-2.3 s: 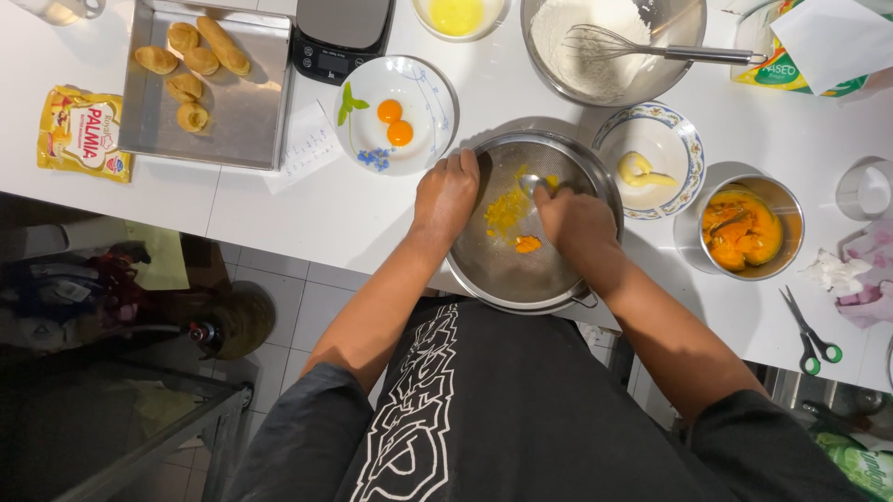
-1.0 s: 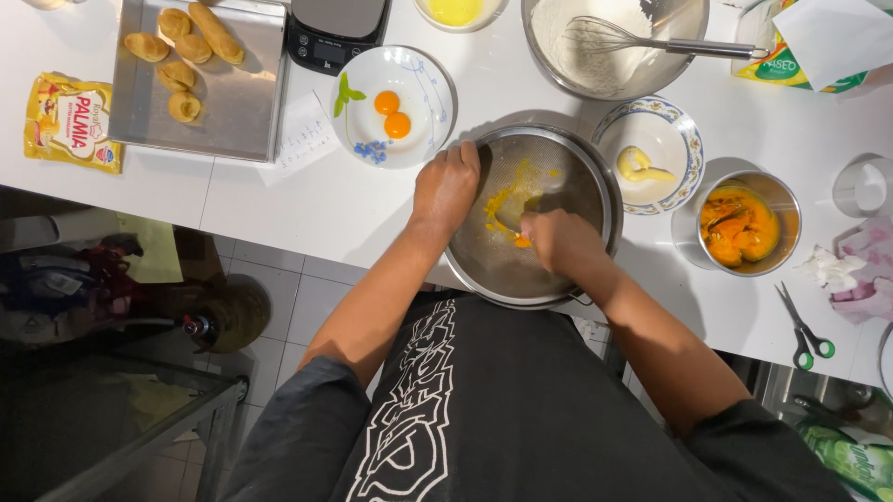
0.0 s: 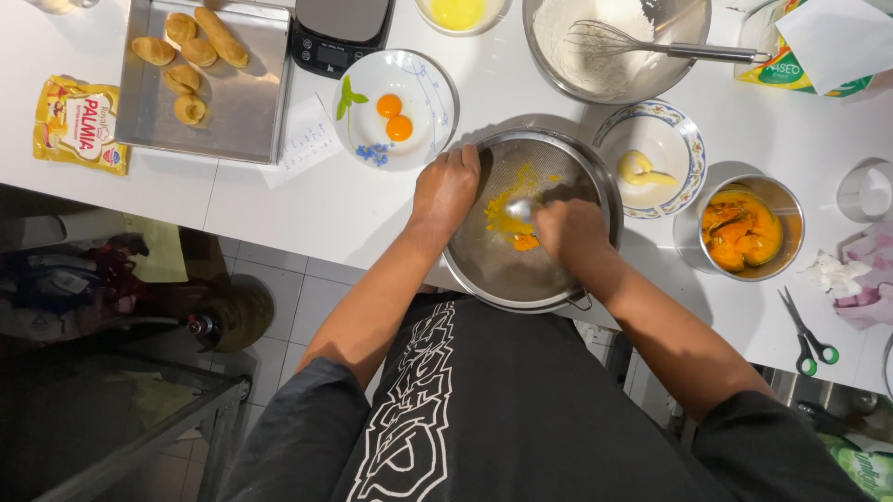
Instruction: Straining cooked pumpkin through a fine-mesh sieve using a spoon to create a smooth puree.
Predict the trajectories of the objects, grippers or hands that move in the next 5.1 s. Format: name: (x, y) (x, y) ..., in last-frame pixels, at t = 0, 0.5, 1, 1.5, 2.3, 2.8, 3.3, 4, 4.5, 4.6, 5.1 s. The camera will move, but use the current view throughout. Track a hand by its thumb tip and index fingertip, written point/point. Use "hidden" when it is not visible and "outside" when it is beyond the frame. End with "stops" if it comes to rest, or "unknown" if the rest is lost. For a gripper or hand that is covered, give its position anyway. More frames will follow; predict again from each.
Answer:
fine-mesh metal sieve: (525, 220) (526, 220) (525, 221) (529, 216) (403, 196) (377, 234) (397, 260) (364, 252) (387, 218) (449, 202) (534, 219)
metal spoon: (530, 212) (526, 228) (538, 187) (661, 195) (663, 252) (593, 264) (642, 268) (563, 216) (634, 189) (667, 199) (776, 286)
left hand: (463, 164)/(464, 168) (463, 165)/(464, 167) (462, 166)/(463, 167) (450, 151)/(469, 145) (417, 98)/(407, 89) (441, 85)/(431, 84) (443, 102)/(435, 112) (317, 118)/(316, 120) (326, 132)/(331, 132) (375, 130)/(378, 133) (485, 150)/(482, 149)
right hand: (545, 224)/(554, 234) (549, 233)/(543, 233) (552, 205)/(551, 206) (664, 205)/(665, 219) (667, 272)/(668, 252) (601, 278)/(584, 283) (649, 286)/(648, 309) (579, 231)/(573, 236) (641, 210)/(643, 206) (672, 218)/(672, 219) (767, 305)/(768, 307)

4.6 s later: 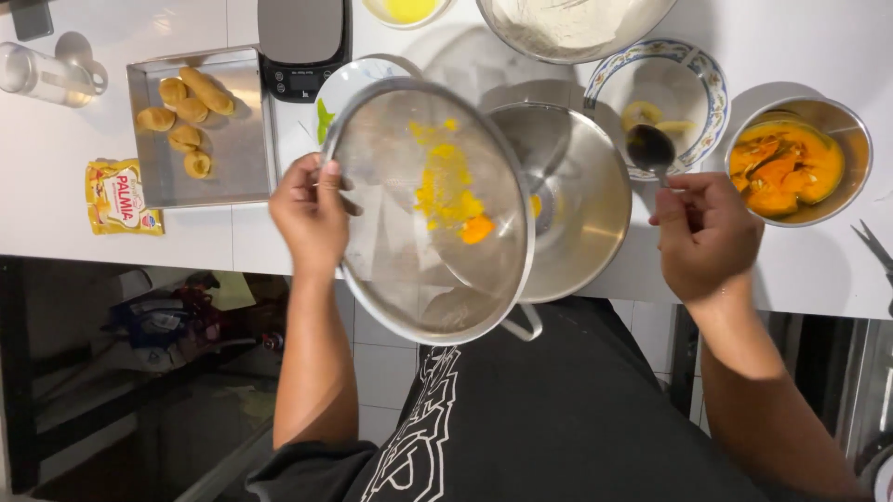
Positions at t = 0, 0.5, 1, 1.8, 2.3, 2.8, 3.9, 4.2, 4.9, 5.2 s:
fine-mesh metal sieve: (430, 212) (533, 204) (517, 206) (485, 204) (519, 203) stops
metal spoon: (659, 167) (811, 247) (886, 336) (875, 195) (865, 185) (828, 197) (831, 182) (815, 165) (827, 165) (858, 173)
left hand: (332, 163)/(337, 164) (460, 148)/(458, 147) (463, 147)/(457, 138) (442, 165)/(428, 144) (557, 212)/(549, 207) (705, 244)/(707, 235) (743, 279)/(744, 268) (742, 284)/(743, 270) (730, 290)/(731, 275) (726, 286)/(726, 273)
right hand: (668, 189)/(670, 188) (803, 271)/(804, 274) (864, 370)/(876, 349) outside outside/(892, 206) (858, 211)/(855, 228) (862, 205)/(851, 204) (846, 191)/(828, 182) (870, 193)/(863, 193) outside

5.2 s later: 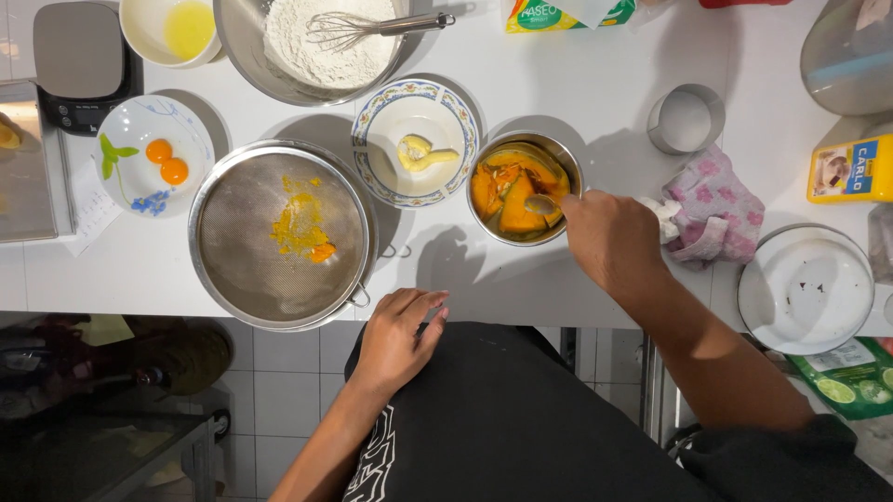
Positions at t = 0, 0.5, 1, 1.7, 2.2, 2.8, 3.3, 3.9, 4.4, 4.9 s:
fine-mesh metal sieve: (280, 237) (280, 237) (280, 237) (280, 237) (280, 237) (280, 237) (280, 237) (279, 242) (300, 236) (298, 219)
metal spoon: (551, 206) (538, 200) (543, 197) (610, 190) (579, 217) (572, 229) (312, 235) (299, 236) (354, 201) (368, 194)
large cooked pumpkin wedge: (520, 206) (520, 206) (550, 211) (580, 180) (558, 191) (553, 201) (282, 232) (236, 237) stops
left hand: (443, 310)/(445, 298) (453, 301)/(455, 288) (449, 301)/(453, 286) (439, 324)/(445, 307) (383, 368)/(393, 353) (351, 377)/(362, 370) (185, 331)/(191, 323) (181, 261)/(155, 247) (204, 264)/(176, 238) (206, 251)/(187, 240)
right hand: (579, 216)/(583, 229) (553, 216)/(554, 216) (564, 186)/(561, 191) (632, 200)/(619, 192) (600, 228)/(590, 222) (593, 244)/(586, 236) (333, 246)/(323, 242) (315, 263)/(329, 258) (366, 256)/(374, 245) (367, 224)/(374, 226)

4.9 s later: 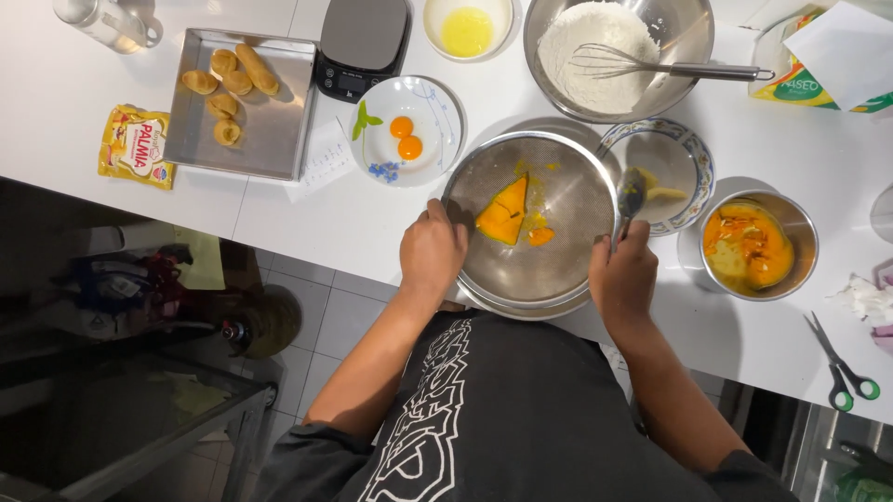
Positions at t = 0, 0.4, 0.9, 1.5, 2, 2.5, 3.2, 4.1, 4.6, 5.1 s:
metal spoon: (625, 212) (576, 228) (546, 194) (536, 205) (520, 246) (506, 261) (537, 220) (523, 227) (561, 218) (572, 215)
large cooked pumpkin wedge: (504, 213) (504, 213) (504, 213) (500, 238) (502, 235) (504, 238) (498, 236) (495, 239) (504, 232) (504, 232)
left hand: (453, 228)/(437, 215) (452, 192)/(445, 194) (451, 191)/(446, 193) (449, 191)/(446, 195) (450, 187)/(446, 193) (454, 185)/(451, 193) stops
right hand: (611, 239)/(621, 242) (596, 247)/(618, 239) (567, 228)/(554, 199) (557, 229)/(546, 214) (541, 274)/(532, 257) (524, 272)/(515, 271) (558, 252)/(550, 230) (551, 259)/(540, 238) (590, 245)/(584, 237) (595, 230)/(591, 237)

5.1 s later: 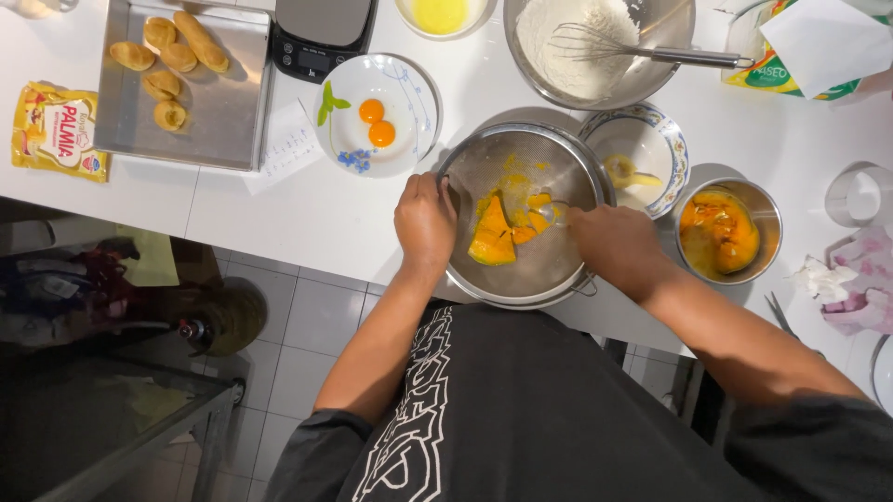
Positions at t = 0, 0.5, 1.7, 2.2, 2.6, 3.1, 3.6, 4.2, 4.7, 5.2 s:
metal spoon: (560, 208) (556, 224) (562, 209) (558, 194) (562, 203) (556, 200) (550, 224) (548, 210) (553, 245) (551, 242)
left hand: (440, 182)/(437, 188) (451, 168)/(443, 167) (455, 154)/(447, 158) stops
right hand: (584, 224)/(578, 230) (583, 238)/(588, 254) (596, 224)/(589, 234) (587, 215)/(592, 226) (589, 221)/(595, 228) (579, 211)/(569, 209) (565, 225)/(578, 237) (571, 222)/(563, 218) (574, 245)/(579, 258) (558, 239)/(570, 249)

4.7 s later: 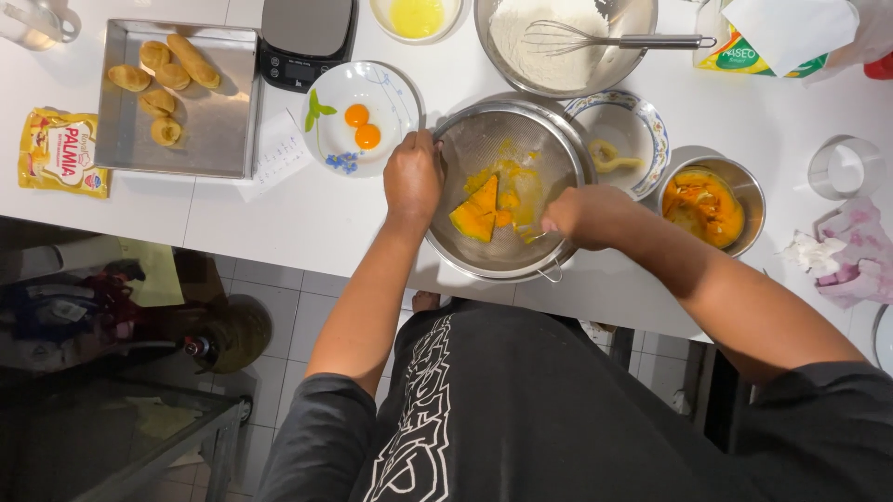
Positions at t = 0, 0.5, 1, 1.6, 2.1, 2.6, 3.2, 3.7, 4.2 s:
metal spoon: (537, 230) (535, 227) (534, 227) (530, 169) (537, 194) (512, 196) (504, 199) (500, 212) (511, 219)
large cooked pumpkin wedge: (476, 212) (476, 212) (476, 212) (476, 212) (476, 212) (476, 212) (474, 223) (470, 230) (468, 235)
right hand: (557, 228)/(564, 241) (541, 223)/(555, 233) (546, 226)/(558, 235) (558, 183)/(561, 196) (554, 204)/(565, 215) (529, 201)/(536, 213) (524, 219)/(518, 217) (515, 222)/(513, 222) (528, 229)/(532, 238)

